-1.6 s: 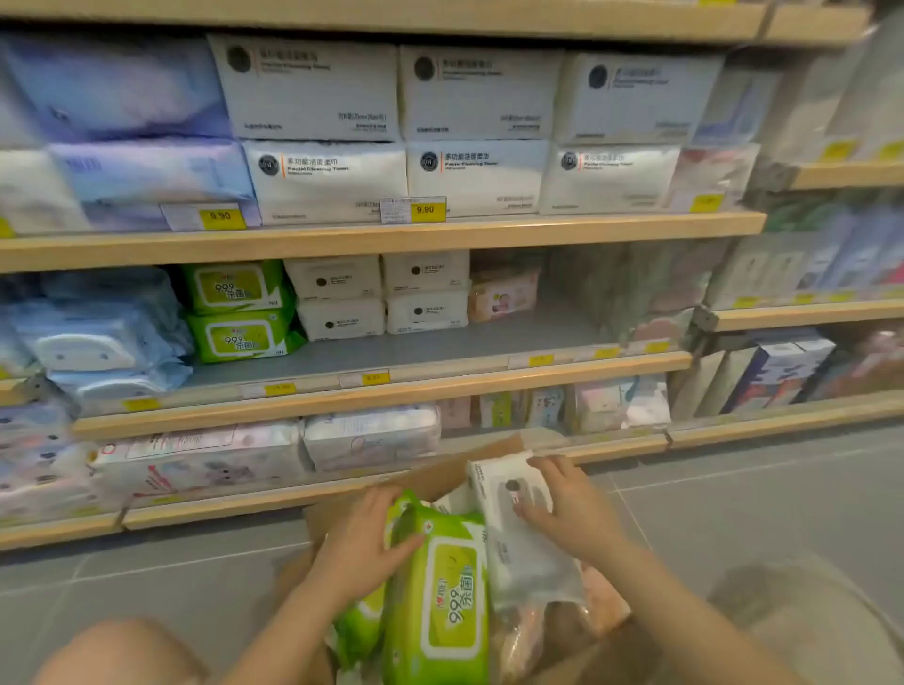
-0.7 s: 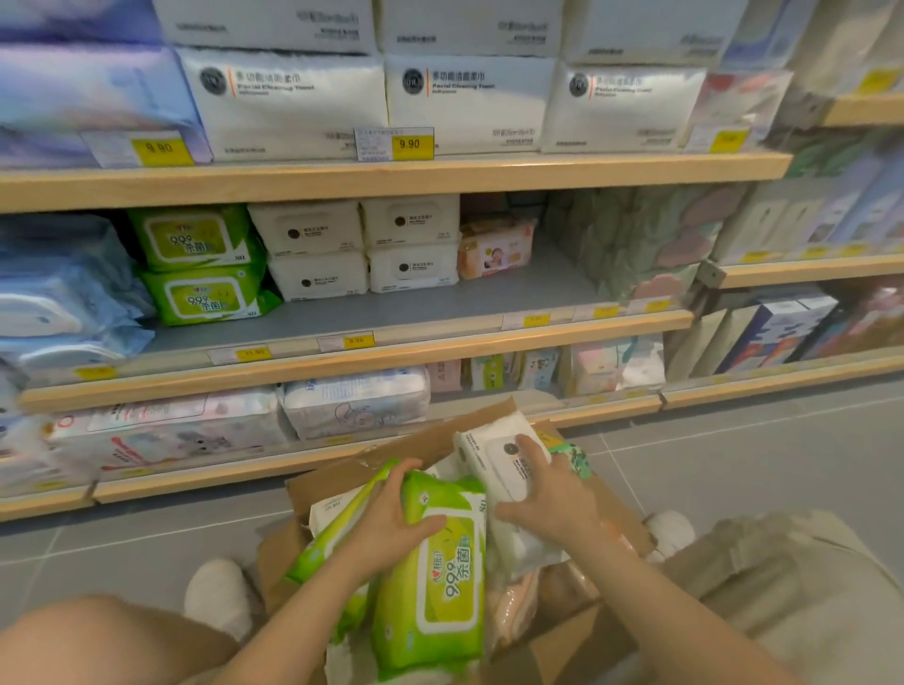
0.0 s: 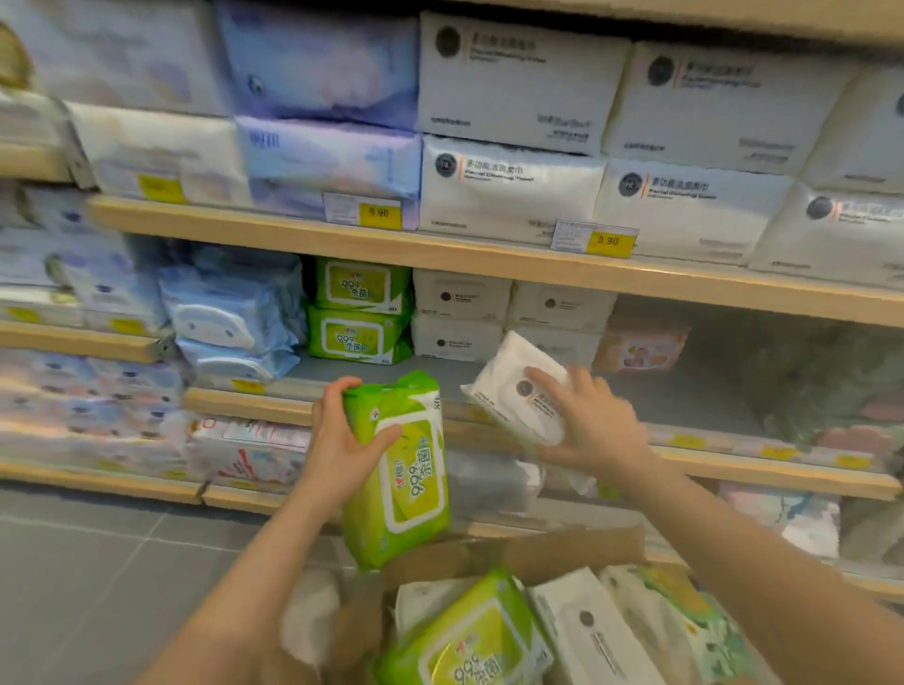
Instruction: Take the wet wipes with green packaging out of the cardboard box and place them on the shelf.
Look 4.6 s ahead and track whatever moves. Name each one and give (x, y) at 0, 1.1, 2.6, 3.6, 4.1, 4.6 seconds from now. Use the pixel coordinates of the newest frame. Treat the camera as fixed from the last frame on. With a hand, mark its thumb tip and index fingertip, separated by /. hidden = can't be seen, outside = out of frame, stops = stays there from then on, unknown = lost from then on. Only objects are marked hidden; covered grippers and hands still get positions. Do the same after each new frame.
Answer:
green wet wipes pack: (400, 469) (350, 446) (391, 433) (321, 363) (319, 362) (330, 362)
white wet wipes pack: (530, 398) (449, 352) (456, 347) stops
left hand: (397, 428)/(363, 380) (358, 414)/(327, 375) (374, 464)/(360, 404) (319, 440)/(291, 398) (330, 443)/(292, 395) (398, 502)/(379, 449)
right hand: (528, 447)/(528, 369) (474, 361)/(438, 332) (428, 446)/(381, 369) (335, 381)/(323, 331) (326, 377)/(321, 331) (425, 487)/(412, 438)

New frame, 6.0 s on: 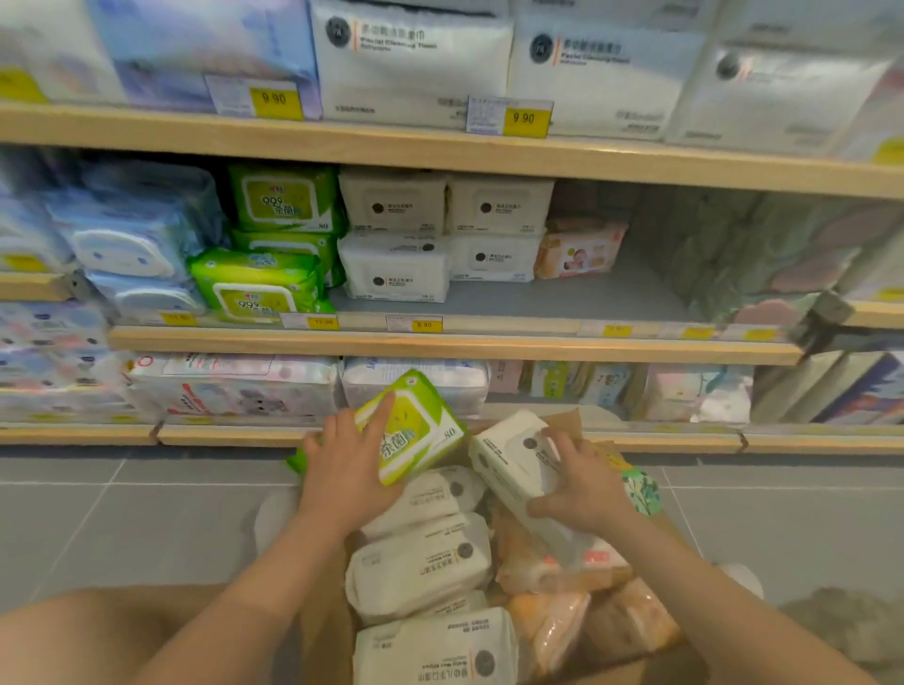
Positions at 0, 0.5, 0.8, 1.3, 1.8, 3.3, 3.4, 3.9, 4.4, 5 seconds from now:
green wet wipes pack: (384, 435) (338, 327) (364, 307) (379, 302) (383, 305) (390, 320) (391, 327) (362, 318) (251, 234) (258, 238)
white wet wipes pack: (534, 480) (489, 314) (474, 285) (493, 279) (498, 278) stops
left hand: (406, 491)/(383, 399) (354, 378)/(335, 294) (382, 343)/(360, 272) (394, 344)/(374, 271) (397, 346)/(377, 272) (351, 312)/(306, 268) (345, 313)/(328, 285) (315, 303)/(295, 278) (239, 335)/(207, 299) (249, 344)/(217, 307)
right hand: (524, 511)/(543, 433) (491, 358)/(494, 290) (493, 325)/(474, 265) (487, 286)/(493, 251) (508, 298)/(493, 266) (419, 326)/(442, 290) (420, 333)/(440, 293) (367, 327)/(372, 274) (253, 239)/(256, 188) (285, 255)/(297, 188)

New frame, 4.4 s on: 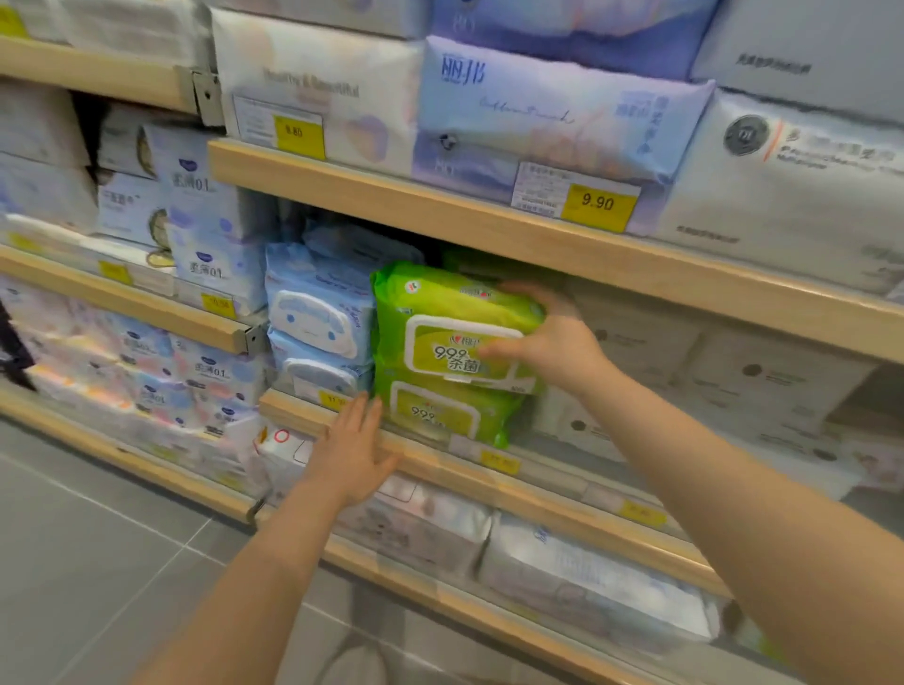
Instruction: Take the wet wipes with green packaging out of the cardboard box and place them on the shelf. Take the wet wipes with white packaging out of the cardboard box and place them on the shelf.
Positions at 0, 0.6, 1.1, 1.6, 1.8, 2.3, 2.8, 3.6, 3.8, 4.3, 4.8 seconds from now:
white wet wipes pack: hidden hidden outside outside outside outside outside (845, 662) (703, 527) (608, 440) (621, 452)
white wet wipes pack: outside outside outside outside outside outside outside (471, 628) (443, 568) (423, 537) (507, 575)
left hand: (401, 447)/(377, 389) (410, 464)/(387, 404) outside outside outside outside outside outside/(527, 535) (469, 634)/(498, 485) (451, 592)/(470, 456) (529, 628)/(567, 495)
right hand: (478, 349)/(496, 288) (509, 378)/(545, 298) outside outside outside outside outside outside/(878, 578) (713, 587)/(720, 462) (605, 463)/(599, 394) (641, 511)/(636, 437)

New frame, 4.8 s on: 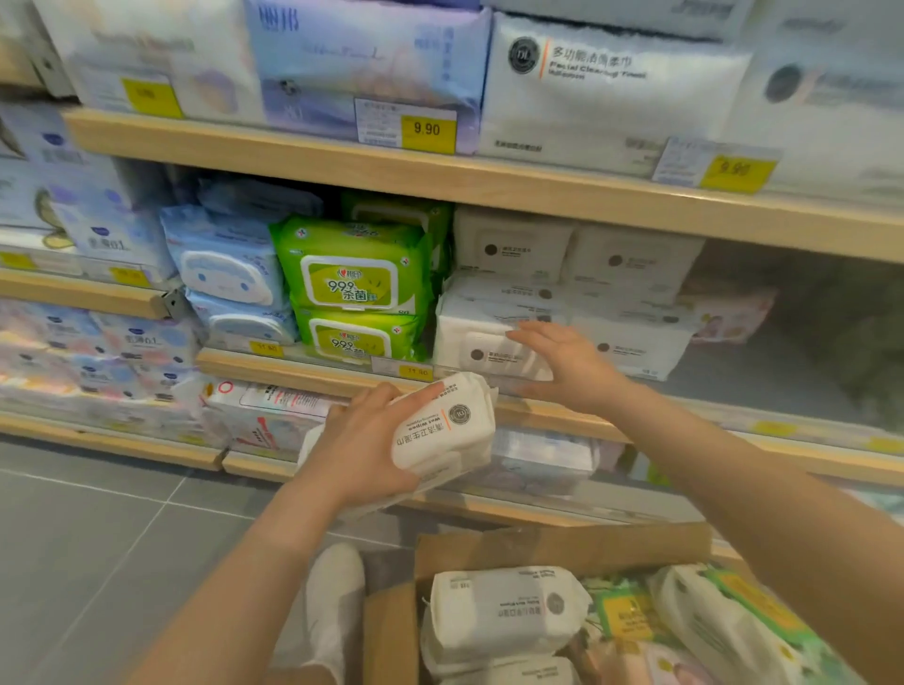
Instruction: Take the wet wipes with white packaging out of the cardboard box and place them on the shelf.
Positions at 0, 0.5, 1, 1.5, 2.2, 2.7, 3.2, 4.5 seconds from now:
white wet wipes pack: (403, 442) (378, 421) (395, 429) (548, 464) (682, 495) (662, 340) (632, 362) (648, 368)
left hand: (422, 473)/(442, 376) (392, 456)/(408, 359) (409, 464)/(428, 367) (536, 494)/(531, 374) (681, 467)/(638, 417) (547, 344)/(549, 320) (543, 350)/(548, 321) (503, 665)/(481, 586)
right hand: (512, 383)/(508, 328) (488, 356)/(470, 307) (482, 339)/(475, 308) (580, 479)/(585, 413) (682, 533)/(642, 417) (676, 362)/(660, 285) (624, 380)/(619, 317) outside

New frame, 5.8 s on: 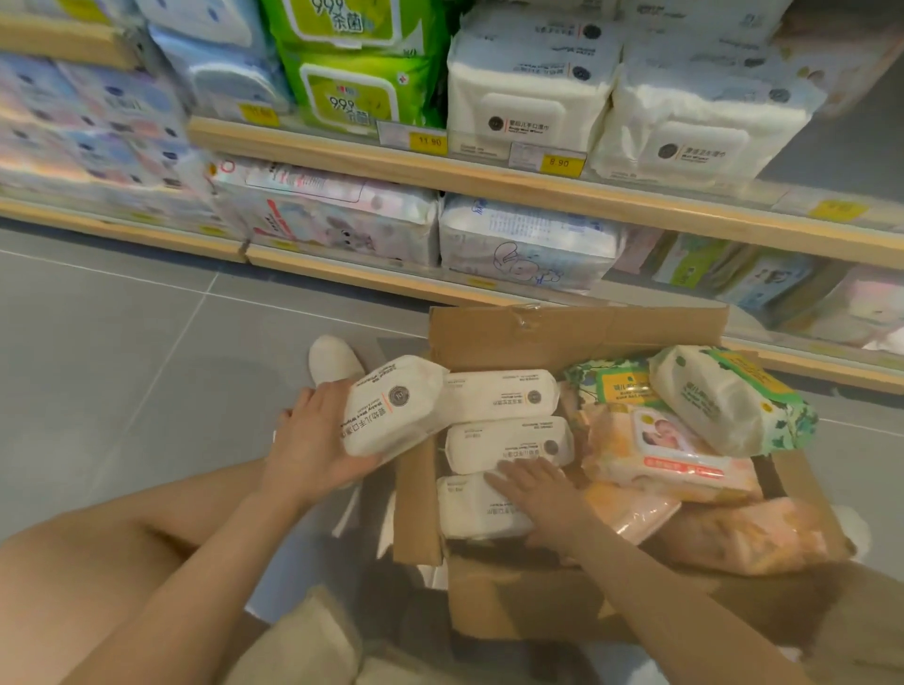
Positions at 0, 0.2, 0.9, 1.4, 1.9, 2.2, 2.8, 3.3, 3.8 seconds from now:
white wet wipes pack: (370, 412) (375, 407) (373, 313) (379, 111) (363, 103) (379, 118) (418, 149) (597, 130) (758, 20)
white wet wipes pack: (497, 504) (497, 501) (529, 409) (611, 54) outside outside outside stops
left hand: (379, 458)/(357, 386) (377, 451)/(355, 386) (377, 368)/(354, 278) (387, 177)/(347, 72) (371, 161)/(342, 71) (384, 166)/(364, 86) (421, 190)/(405, 106) (579, 154)/outside (726, 23)/outside
right hand: (523, 532)/(488, 467) (521, 511)/(485, 464) (572, 427)/(528, 358) (657, 102)/outside (561, 60)/outside (539, 13)/outside (493, 134)/(499, 52) (609, 163)/(683, 97) (771, 47)/(824, 4)

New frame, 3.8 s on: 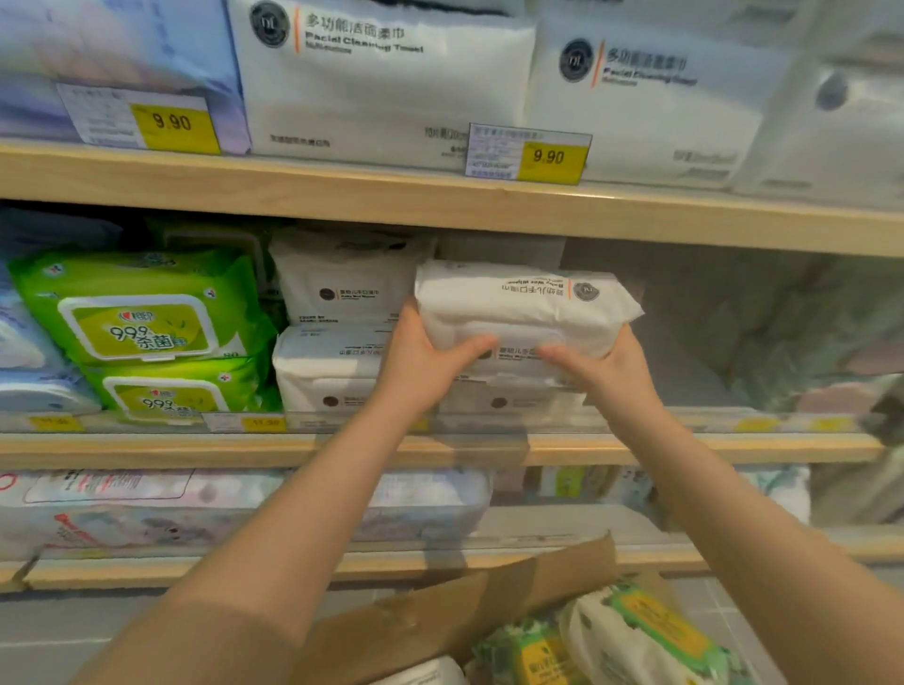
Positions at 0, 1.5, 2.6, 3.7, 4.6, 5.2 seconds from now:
white wet wipes pack: (523, 318) (508, 292) stops
white wet wipes pack: outside outside outside outside (599, 659) (603, 604)
white wet wipes pack: (421, 675) (421, 675) (421, 675) (421, 675) outside outside
left hand: (494, 332)/(443, 302) (449, 369)/(418, 336) outside/(284, 672) outside outside/(406, 676) outside/(432, 662)
right hand: (534, 346)/(564, 306) (538, 349)/(591, 329) outside/(462, 591) outside outside/(606, 579) (586, 625)/(623, 540)

